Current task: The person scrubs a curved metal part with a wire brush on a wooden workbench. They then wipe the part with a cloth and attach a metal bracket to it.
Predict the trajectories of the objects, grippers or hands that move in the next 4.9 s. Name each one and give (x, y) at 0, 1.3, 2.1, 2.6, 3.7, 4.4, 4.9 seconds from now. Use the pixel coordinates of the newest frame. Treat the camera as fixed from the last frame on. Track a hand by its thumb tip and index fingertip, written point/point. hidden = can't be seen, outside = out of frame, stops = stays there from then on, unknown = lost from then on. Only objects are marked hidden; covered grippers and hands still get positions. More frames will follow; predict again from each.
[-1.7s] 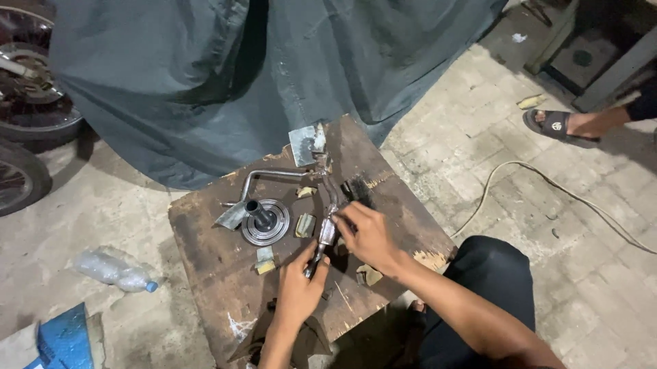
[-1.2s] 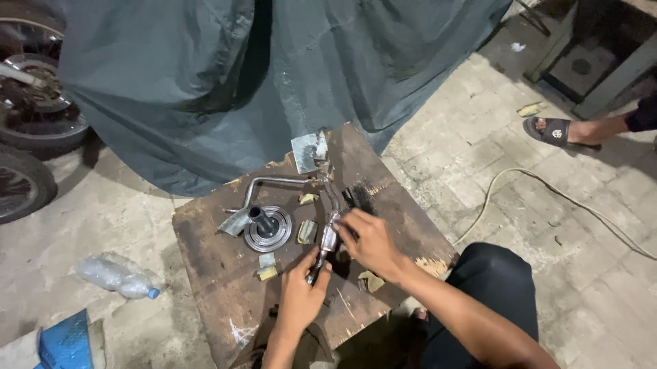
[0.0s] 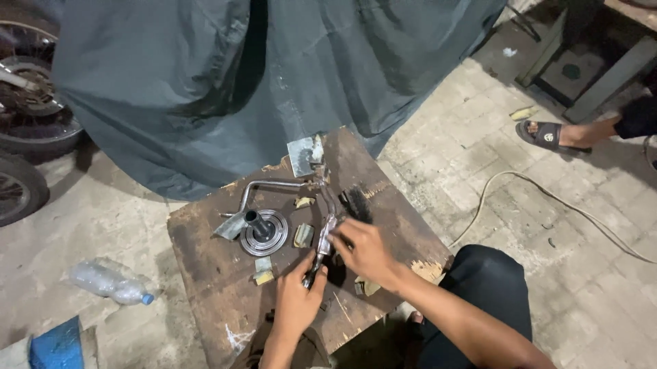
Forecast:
small sandpaper scrap: hidden (369, 267) (333, 238) (329, 236) (328, 242) (333, 227) (332, 226)
left hand: (323, 269)/(314, 249) (323, 270)/(312, 248) (324, 270)/(318, 247) (323, 269)/(315, 248) (317, 286)/(314, 242) stops
right hand: (327, 234)/(325, 235) (388, 264)/(383, 272) (329, 239)/(328, 238) (328, 237)/(327, 238) (322, 245)/(320, 235) (331, 225)/(329, 231) (336, 229)/(331, 233)

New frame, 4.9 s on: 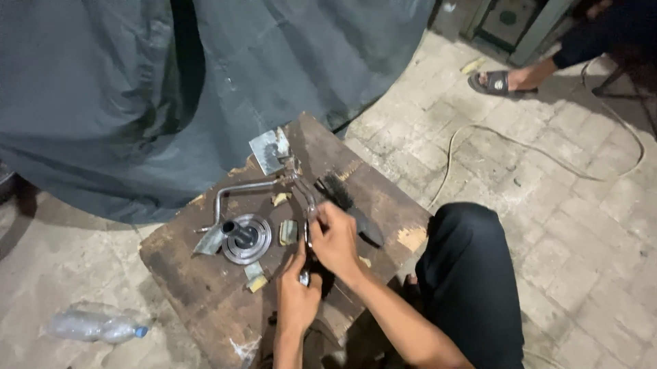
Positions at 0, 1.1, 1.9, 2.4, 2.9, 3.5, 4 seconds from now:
small sandpaper scrap: (316, 218) (316, 234) (320, 266) (317, 227) (315, 226) (315, 228) (315, 211)
left hand: (312, 278)/(300, 237) (310, 279)/(305, 239) (305, 262)/(309, 241) (306, 272)/(304, 232) stops
right hand: (320, 221)/(317, 225) (319, 238)/(319, 245) (318, 268)/(319, 264) (318, 230)/(307, 232) (316, 229)/(310, 235) (316, 236)/(311, 231) (316, 218)/(311, 214)

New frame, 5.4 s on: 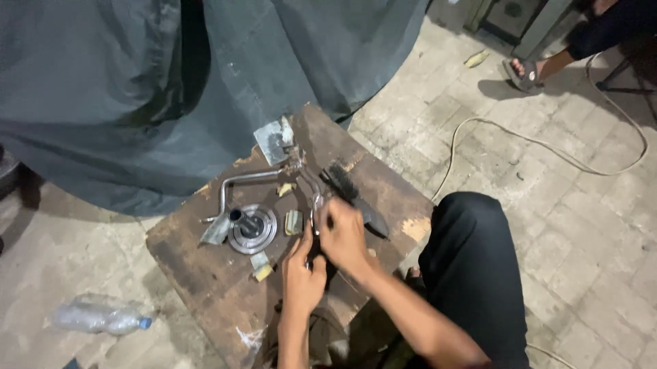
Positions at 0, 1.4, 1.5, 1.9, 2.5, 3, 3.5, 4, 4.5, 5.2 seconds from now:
small sandpaper scrap: (323, 212) (325, 225) (324, 208) (325, 220) (323, 228) stops
right hand: (328, 213)/(324, 227) (330, 230)/(326, 236) (328, 209)/(324, 218) (322, 219)/(324, 233) (330, 235)/(324, 241) (320, 230)/(323, 244) (317, 231)/(326, 248) (322, 234)/(331, 249) (325, 237)/(330, 249) (324, 227)/(328, 247)

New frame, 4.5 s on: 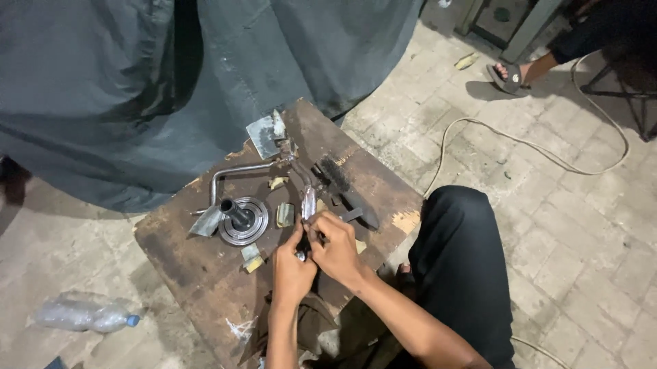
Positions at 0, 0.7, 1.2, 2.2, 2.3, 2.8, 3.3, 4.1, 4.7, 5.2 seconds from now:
small sandpaper scrap: (312, 228) (314, 224) (315, 212) (314, 199) (315, 222) (325, 215) hidden hidden hidden hidden
folded gray sandpaper: (284, 214) (284, 214) (284, 214) (284, 214) (284, 214) (284, 214) (284, 214) (319, 212) (314, 205) (316, 197)
left hand: (307, 253)/(301, 217) (309, 253)/(300, 218) (306, 256)/(300, 217) (310, 254)/(302, 219) (306, 255)/(298, 219) (309, 252)/(299, 217) (315, 249)/(298, 216) (314, 244)/(301, 215) stops
right hand: (314, 229)/(319, 240) (314, 219)/(318, 238) (323, 213)/(316, 226) (321, 204)/(317, 212) (308, 224)/(323, 239) (333, 220)/(316, 212) (347, 201)/(337, 197) (313, 209)/(310, 207) (310, 204)/(307, 205) (311, 196)/(308, 194)

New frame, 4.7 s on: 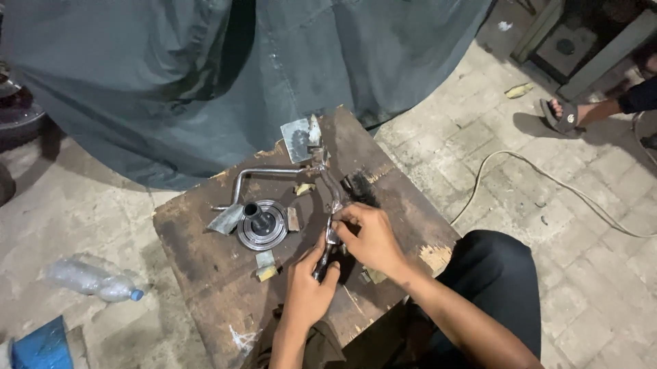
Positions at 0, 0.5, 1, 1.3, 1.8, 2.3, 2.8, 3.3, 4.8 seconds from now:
folded gray sandpaper: (340, 221) (343, 213) (343, 223) (349, 232) (346, 242) (348, 244) (347, 232) (345, 228) (339, 226)
right hand: (337, 222)/(333, 222) (339, 213)/(336, 211) (338, 219)/(329, 216) (339, 224)/(335, 227) (343, 239)/(339, 246) (335, 239)/(343, 251) (338, 228)/(344, 236) (342, 223)/(340, 225) (334, 225)/(332, 227)

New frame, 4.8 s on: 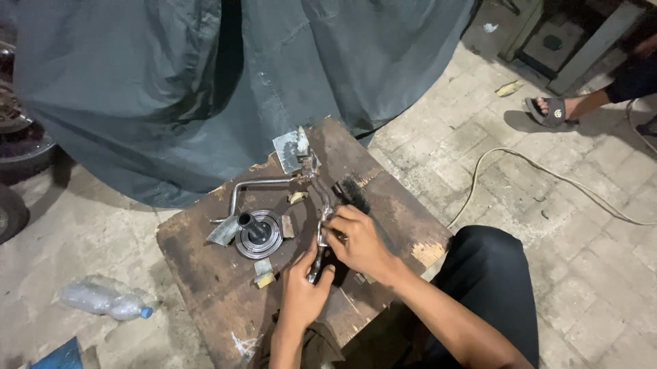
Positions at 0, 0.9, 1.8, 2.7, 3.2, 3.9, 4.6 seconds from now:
curved metal pedal lever: (322, 232) (323, 229) (320, 258) (317, 266) (317, 267) (315, 271) (316, 273)
folded gray sandpaper: (333, 232) (337, 242) (337, 270) (303, 340) (303, 342) (307, 346) (310, 341)
left hand: (329, 266)/(317, 233) (327, 267)/(322, 235) (284, 304)/(271, 296) (296, 368)/(287, 355) (292, 357)/(283, 357) (291, 358)/(280, 361) outside/(285, 360)
right hand: (325, 230)/(323, 232) (323, 236)/(320, 236) (338, 273)/(336, 270) (302, 340)/(296, 338) (301, 344)/(302, 337) (307, 345)/(303, 341) (309, 341)/(306, 333)

